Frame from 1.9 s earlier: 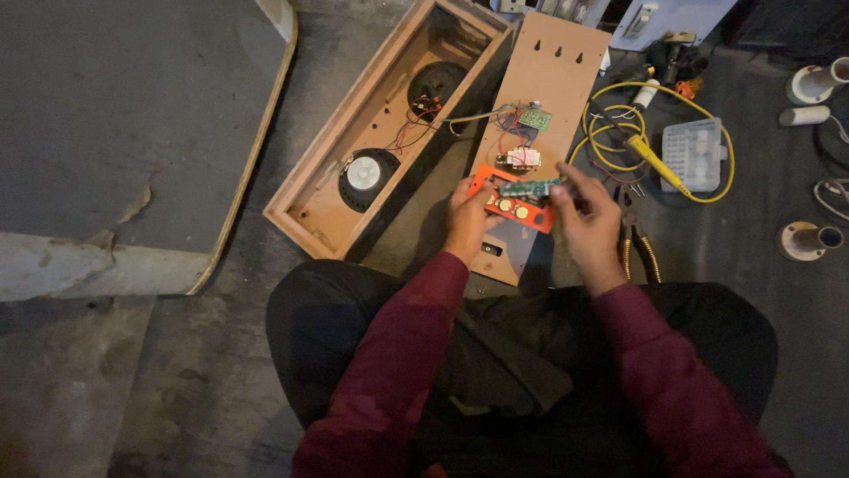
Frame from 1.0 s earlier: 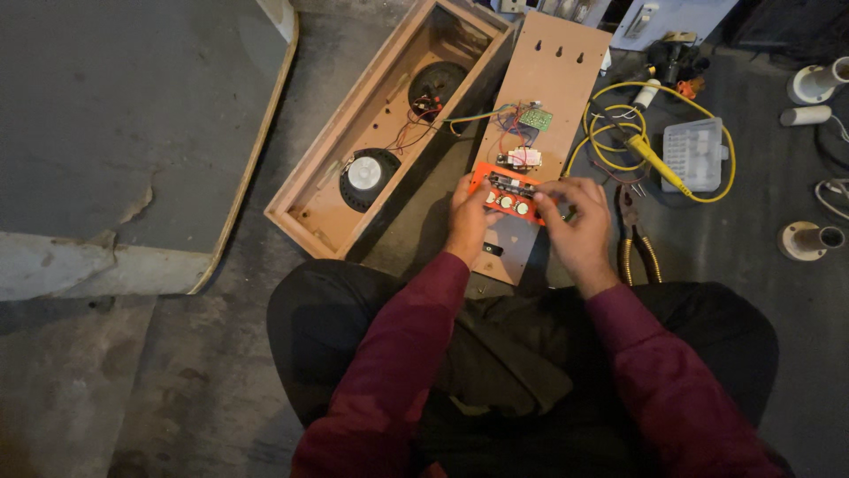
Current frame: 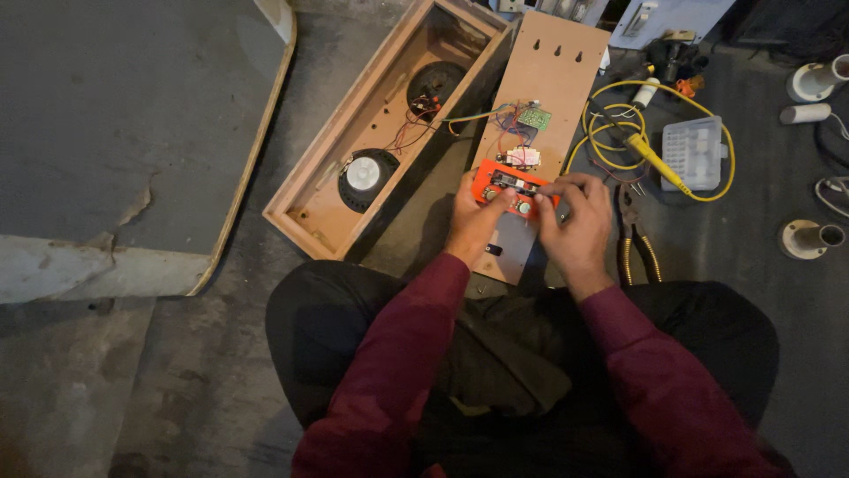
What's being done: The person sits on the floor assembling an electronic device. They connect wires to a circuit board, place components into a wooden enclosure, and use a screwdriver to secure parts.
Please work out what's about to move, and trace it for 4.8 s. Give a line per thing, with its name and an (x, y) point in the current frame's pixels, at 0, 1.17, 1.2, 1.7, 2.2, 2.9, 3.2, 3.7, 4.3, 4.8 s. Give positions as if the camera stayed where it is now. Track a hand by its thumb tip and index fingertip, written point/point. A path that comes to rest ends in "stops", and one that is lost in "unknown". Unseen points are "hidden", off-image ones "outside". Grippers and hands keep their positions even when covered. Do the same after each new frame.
orange control faceplate with knobs: (513, 191) (515, 188) (515, 188) (520, 191) (517, 193) (515, 185) (521, 185) (528, 197) (520, 202) (518, 224)
narrow green circuit board module: (515, 183) (518, 184) (518, 184) (524, 190) (520, 189) (517, 181) (522, 182) (526, 198) (518, 204) (519, 223)
left hand: (510, 191)/(496, 170) (509, 193)/(496, 165) (509, 193)/(496, 165) (513, 191)/(503, 176) (509, 189)/(496, 164) (498, 182)/(485, 170) (505, 186)/(490, 169) (524, 211)/(522, 180) (524, 212)/(514, 189) (528, 234)/(515, 211)
right hand: (541, 198)/(547, 192) (538, 200)/(541, 177) (539, 200)/(541, 177) (533, 202)/(541, 183) (534, 206)/(531, 185) (539, 199)/(548, 170) (545, 199)/(555, 167) (540, 208)/(547, 179) (542, 205)/(542, 183) (551, 241)/(553, 237)

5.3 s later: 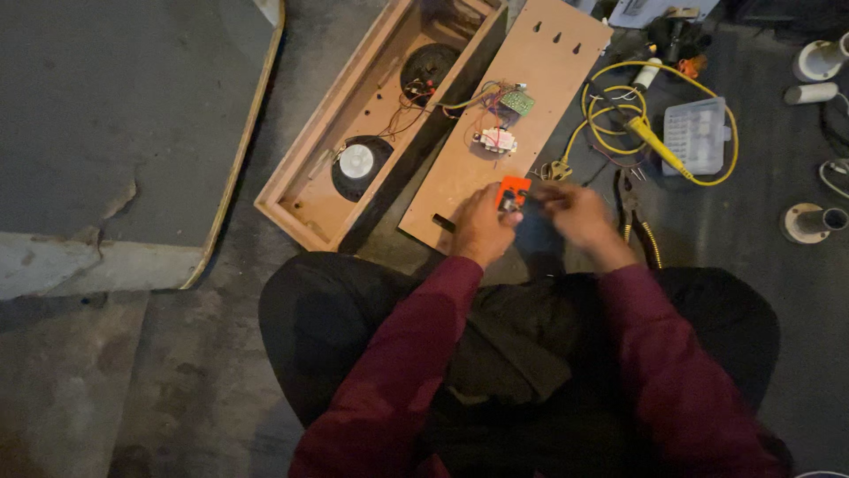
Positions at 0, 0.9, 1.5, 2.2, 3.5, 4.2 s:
orange control faceplate with knobs: (509, 202) (505, 196) (516, 198) (519, 193) stops
left hand: (515, 216)/(500, 189) (510, 210)/(498, 184) (525, 211)/(512, 180) (525, 212)/(519, 173) (530, 205)/(520, 166) (532, 206)/(521, 167)
right hand: (549, 209)/(540, 187) (511, 258)/(525, 253) (538, 195)/(541, 185) (536, 199)/(533, 189) (542, 192)/(537, 182) (541, 189)/(536, 184)

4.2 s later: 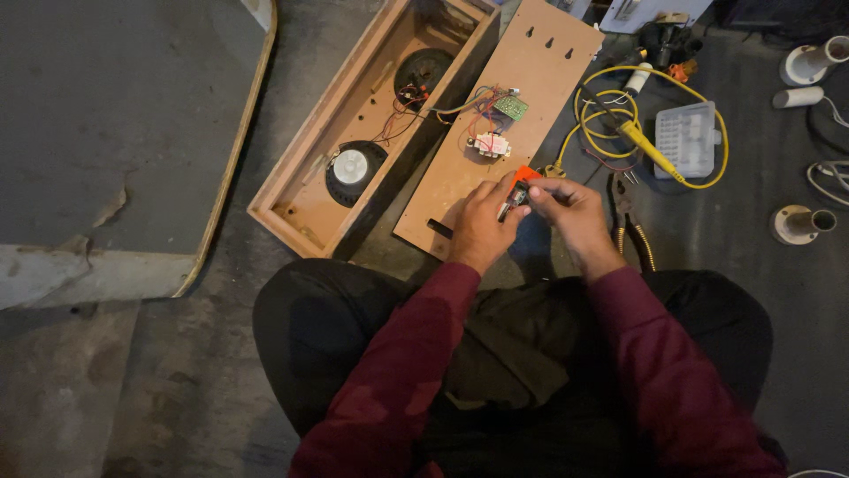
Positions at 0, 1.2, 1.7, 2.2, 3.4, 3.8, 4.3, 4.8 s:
orange control faceplate with knobs: (516, 194) (537, 185) (543, 220) (544, 207) (557, 250) stops
narrow green circuit board module: (515, 199) hidden (525, 217) hidden (531, 241) stops
clear plastic screwdriver bit case: (685, 139) (685, 139) (685, 139) (691, 134) (664, 150) (670, 148) (667, 143) (529, 186)
left hand: (527, 210)/(516, 171) (519, 210)/(536, 182) (532, 231)/(517, 201) (534, 236)/(512, 194) (522, 221)/(516, 198) (517, 224)/(515, 205) (525, 228)/(528, 209) (514, 193)/(490, 171)
right hand: (535, 193)/(530, 187) (545, 196)/(528, 197) (545, 220)/(548, 206) (688, 160)/(715, 144) (651, 164)/(672, 153) (650, 165)/(686, 161) (662, 157)/(683, 161) (534, 207)/(549, 201)

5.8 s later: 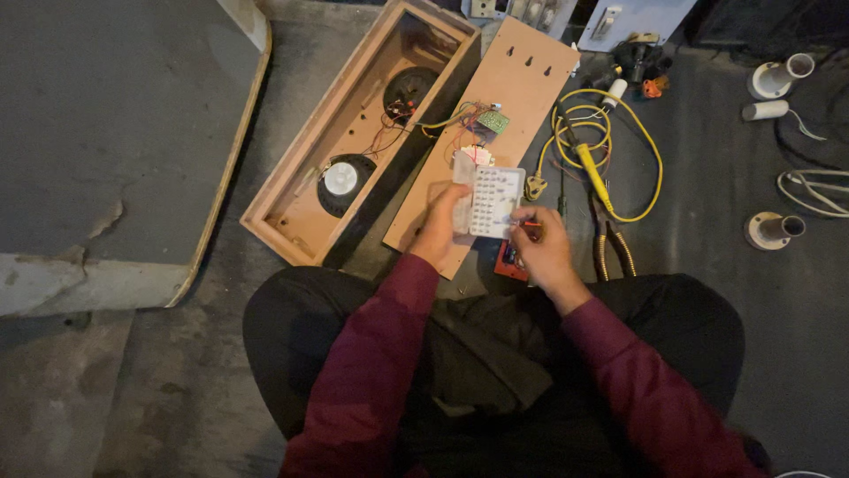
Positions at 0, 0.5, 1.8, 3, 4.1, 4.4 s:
green precision screwdriver handle: hidden hidden hidden (536, 255) (532, 247) (517, 239)
left hand: (464, 188)/(483, 187) (466, 188)/(482, 185) (509, 229)/(480, 189) (503, 213)/(475, 188) (469, 205)/(466, 183) (510, 214)/(502, 210)
right hand: (512, 228)/(516, 217) (519, 221)/(527, 202) (554, 271)/(559, 265) (512, 218)/(509, 227) (520, 211)/(515, 216) (521, 212)/(516, 204)

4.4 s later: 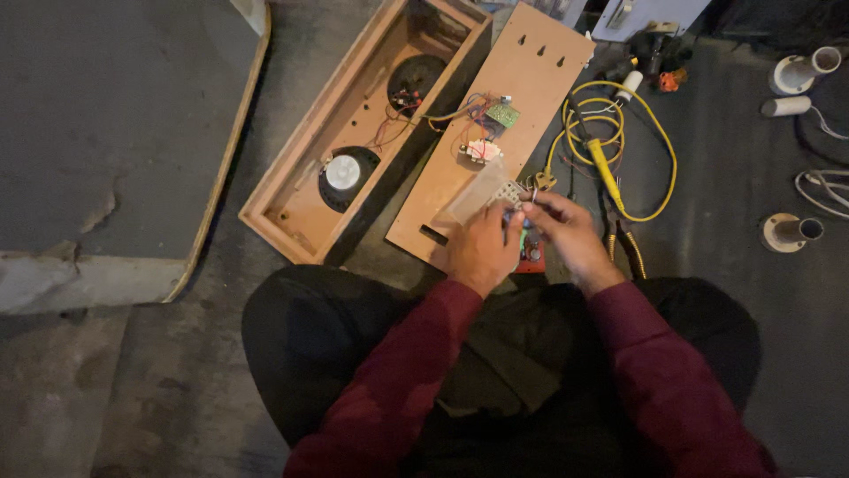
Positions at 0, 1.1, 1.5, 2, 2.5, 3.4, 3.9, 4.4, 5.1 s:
clear plastic screwdriver bit case: (496, 200) (507, 213) (499, 208) (495, 206) (491, 204) (490, 217) (496, 213) stops
left hand: (519, 213)/(511, 208) (493, 221)/(484, 220) (487, 222)/(479, 218) (491, 222)/(480, 219) (491, 229)/(478, 223) (493, 228)/(489, 215) (503, 219)/(503, 213) stops
right hand: (531, 210)/(525, 201) (559, 185)/(556, 180) (517, 189)/(516, 179) (513, 183)/(517, 177) (512, 184)/(513, 178) (503, 218)/(510, 210) (531, 203)/(527, 206) (530, 207)/(528, 212) (530, 197)/(521, 204)

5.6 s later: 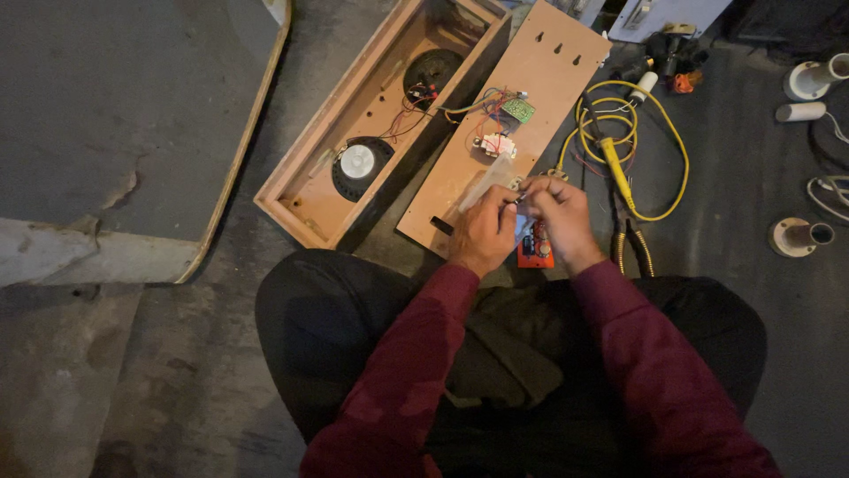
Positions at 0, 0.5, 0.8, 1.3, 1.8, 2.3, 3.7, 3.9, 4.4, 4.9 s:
clear plastic screwdriver bit case: (507, 187) (507, 187) (507, 187) (524, 208) (523, 202) (604, 162) stops
small metal screwdriver bit: (519, 198) (511, 192) (459, 185) (501, 210) (504, 210) (507, 210) (503, 191) (502, 191) (510, 197) hidden
left hand: (512, 206)/(510, 196) (507, 201)/(506, 188) (471, 182)/(459, 162) (507, 222)/(503, 202) (508, 213)/(493, 188) (509, 213)/(508, 206) (506, 191)/(504, 182) (500, 189)/(502, 183) (509, 189)/(512, 189) (512, 194)/(511, 198)
right hand: (533, 194)/(528, 197) (538, 191)/(529, 191) (545, 203)/(556, 201) (557, 188)/(546, 209) (534, 194)/(541, 197) (628, 164)/(628, 166) (520, 229)/(520, 215) (522, 221)/(518, 215) (526, 215)/(520, 206) (519, 208)/(524, 203)

